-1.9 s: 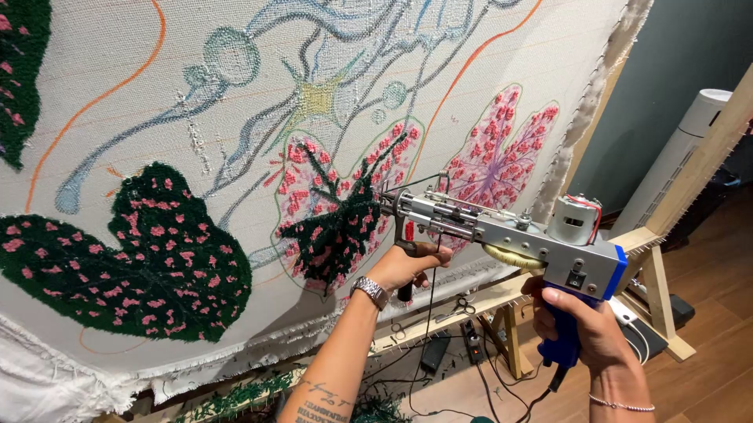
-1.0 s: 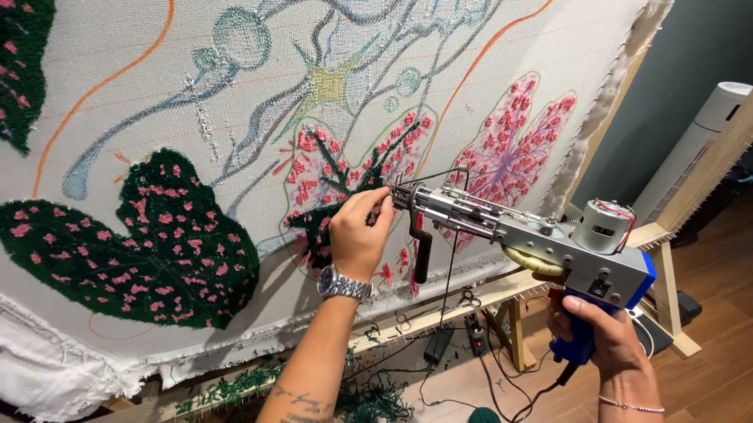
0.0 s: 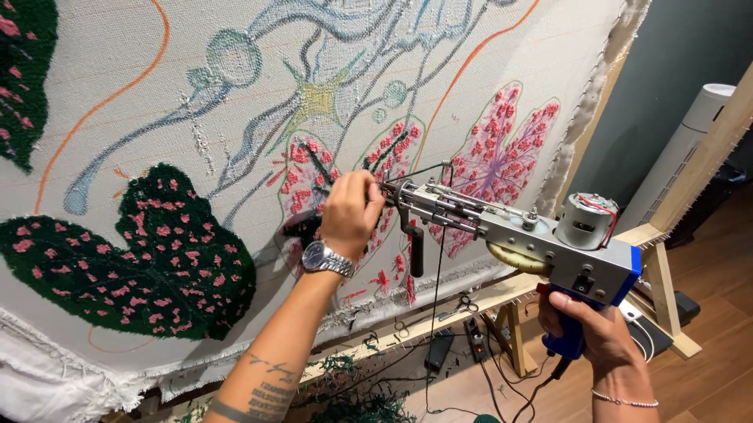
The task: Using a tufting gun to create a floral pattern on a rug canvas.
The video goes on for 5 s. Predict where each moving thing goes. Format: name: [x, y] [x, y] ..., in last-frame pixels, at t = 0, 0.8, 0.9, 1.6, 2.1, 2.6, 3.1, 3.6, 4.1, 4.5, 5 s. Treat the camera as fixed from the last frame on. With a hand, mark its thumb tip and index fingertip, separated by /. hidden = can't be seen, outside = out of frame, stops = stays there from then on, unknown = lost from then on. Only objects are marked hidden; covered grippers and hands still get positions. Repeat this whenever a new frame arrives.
silver and blue tufting gun: [541, 248] [545, 248] [545, 248] [507, 264] [446, 302] [428, 318] [426, 321] [433, 322] [484, 246] [513, 209] [534, 207]
left hand: [375, 185]/[370, 184] [358, 184]/[361, 185] [344, 183]/[348, 185] [430, 237]/[423, 242] [393, 216]/[392, 230] [402, 213]/[405, 225] [401, 220]/[398, 236] [399, 225]/[394, 238] [385, 222]/[382, 225] [405, 210]/[405, 223] [443, 236]/[442, 214]
right hand: [556, 299]/[545, 292] [566, 298]/[546, 289] [567, 300]/[546, 291] [533, 348]/[524, 326] [453, 191]/[447, 184] [389, 190]/[388, 189] [409, 149]/[423, 161] [398, 178]/[399, 184] [513, 248]/[492, 247] [525, 258]/[526, 250] [575, 248]/[542, 245]

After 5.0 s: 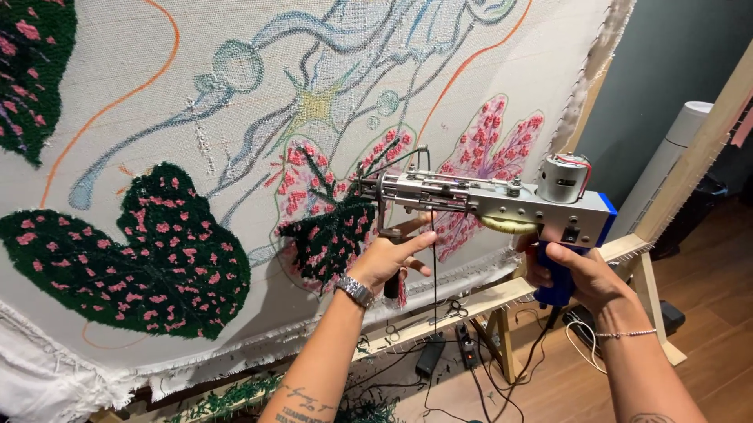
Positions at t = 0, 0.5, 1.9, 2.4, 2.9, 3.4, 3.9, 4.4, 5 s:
silver and blue tufting gun: [515, 211] [519, 216] [499, 237] [491, 239] [473, 234] [452, 236] [457, 231] [464, 225] [453, 230]
left hand: [431, 237]/[432, 218] [426, 249]/[433, 254] [425, 240]/[430, 252] [418, 244]/[426, 256] [404, 232]/[409, 247] [388, 227]/[396, 230] [393, 216]/[394, 224] [396, 211]/[398, 220] [385, 218]/[392, 213]
right hand: [552, 248]/[523, 248] [550, 257]/[522, 247] [519, 274]/[520, 280] [511, 273]/[512, 282] [485, 267]/[486, 269] [455, 269]/[460, 275] [460, 262]/[462, 271] [467, 256]/[460, 257] [455, 263]/[459, 267]

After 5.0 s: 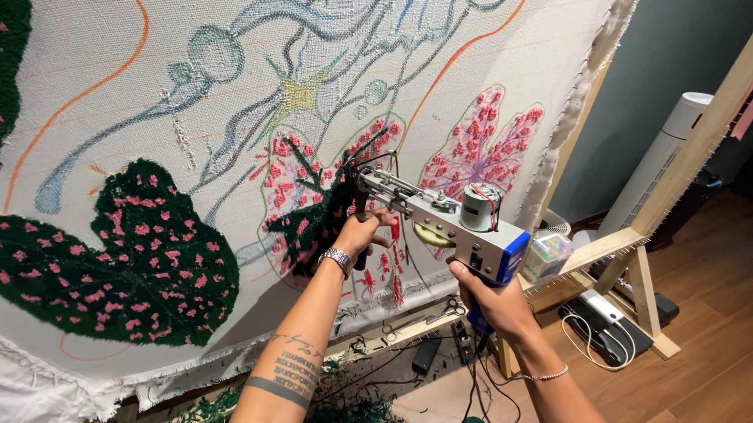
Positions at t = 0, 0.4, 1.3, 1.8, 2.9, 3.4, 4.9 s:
silver and blue tufting gun: [452, 230] [494, 230] [500, 236] [493, 240] [449, 233] [453, 230] [520, 236]
left hand: [380, 217]/[387, 210] [413, 233]/[420, 219] [425, 256]/[429, 263] [423, 261]/[429, 264] [397, 223]/[402, 225] [399, 220]/[402, 223] [439, 240]/[447, 240]
right hand: [454, 269]/[458, 272] [508, 272]/[507, 273] [518, 277]/[516, 283] [511, 282]/[509, 288] [449, 271]/[453, 274] [454, 267]/[455, 271] [539, 277]/[522, 274]

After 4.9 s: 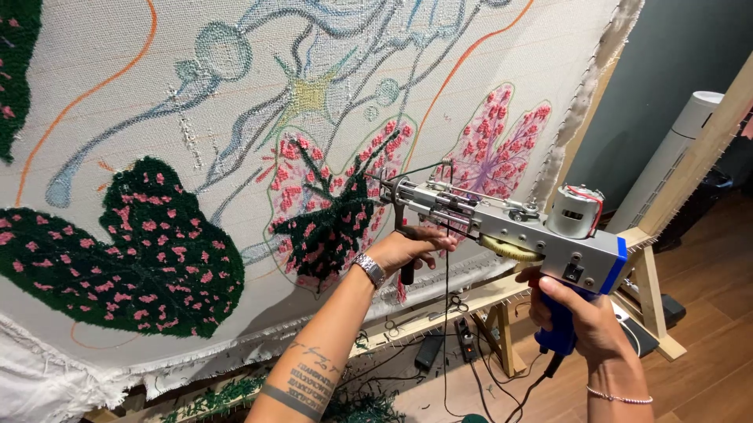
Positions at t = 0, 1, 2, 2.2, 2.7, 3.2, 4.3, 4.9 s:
silver and blue tufting gun: [525, 239] [512, 238] [459, 224] [450, 225] [459, 223] [471, 218] [536, 237] [532, 235]
left hand: [443, 241]/[451, 241] [434, 260]/[440, 263] [409, 219]/[410, 224] [402, 216]/[403, 221] [405, 213]/[409, 212] [413, 209]/[415, 207] [446, 255]/[453, 259] [443, 239]/[455, 247]
right hand: [544, 281]/[527, 278] [533, 279]/[527, 288] [462, 262]/[459, 264] [450, 262]/[455, 266] [462, 263]/[466, 268] [474, 258]/[476, 267] [564, 281]/[552, 275] [556, 276]/[543, 280]

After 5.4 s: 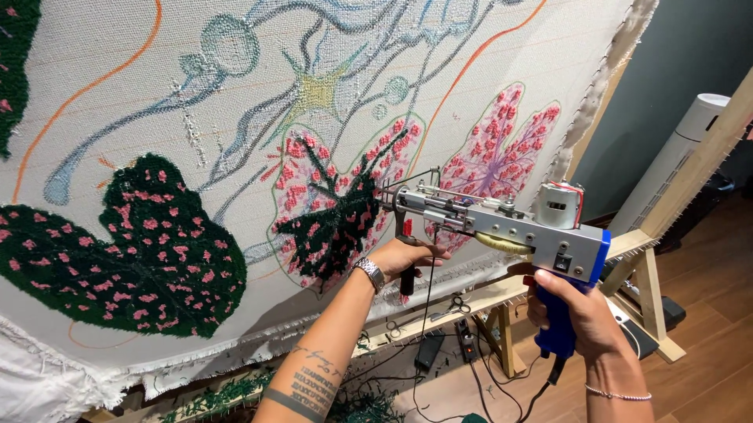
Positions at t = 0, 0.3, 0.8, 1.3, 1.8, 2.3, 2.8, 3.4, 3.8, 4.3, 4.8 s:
silver and blue tufting gun: [516, 235] [507, 230] [471, 223] [471, 222] [477, 215] [530, 233] [533, 236] [543, 242] [545, 245] [513, 237] [486, 224]
left hand: [433, 250]/[443, 254] [430, 243]/[438, 248] [411, 219]/[416, 220] [409, 216]/[413, 216] [411, 212]/[417, 209] [433, 241]/[452, 232] [447, 235]/[458, 237] [445, 260]/[449, 262] [448, 253]/[457, 254] [429, 251]/[443, 249] [422, 228]/[431, 232]
right hand: [541, 274]/[527, 279] [528, 269]/[520, 277] [475, 259]/[467, 265] [475, 258]/[469, 264] [481, 253]/[471, 254] [553, 275]/[545, 276] [556, 281]/[542, 279] [564, 289]/[550, 287] [570, 289]/[558, 286] [533, 278]/[522, 281] [499, 261]/[488, 264]

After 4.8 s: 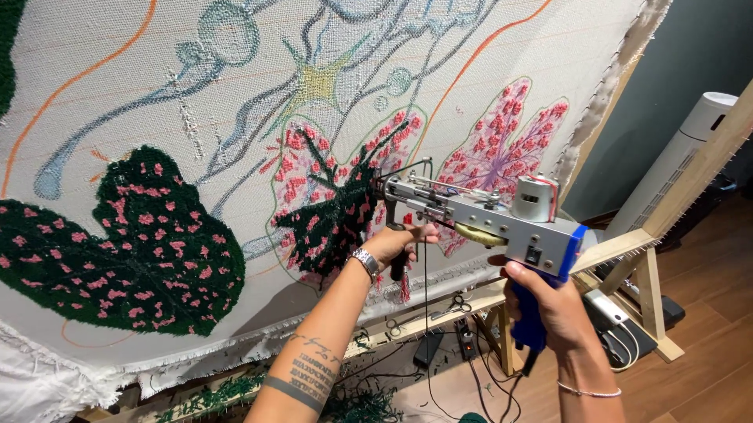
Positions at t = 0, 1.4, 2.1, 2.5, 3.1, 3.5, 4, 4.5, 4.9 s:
silver and blue tufting gun: [497, 227] [500, 225] [561, 253] [562, 250] [565, 255] [563, 258] [562, 262] [567, 263] [568, 265]
left hand: [429, 229]/[437, 233] [424, 223]/[425, 212] [457, 247]/[466, 251] [455, 247]/[468, 245] [444, 253]/[442, 248] [404, 203]/[401, 188] [400, 197]/[400, 194] [411, 211]/[409, 199] [415, 213]/[411, 208]
right hand: [511, 266]/[499, 269] [512, 268]/[498, 260] [588, 302]/[573, 288] [589, 300]/[569, 281] [595, 308]/[570, 289] [594, 313]/[558, 288] [592, 316]/[558, 289] [597, 319]/[562, 289] [598, 324]/[548, 298]

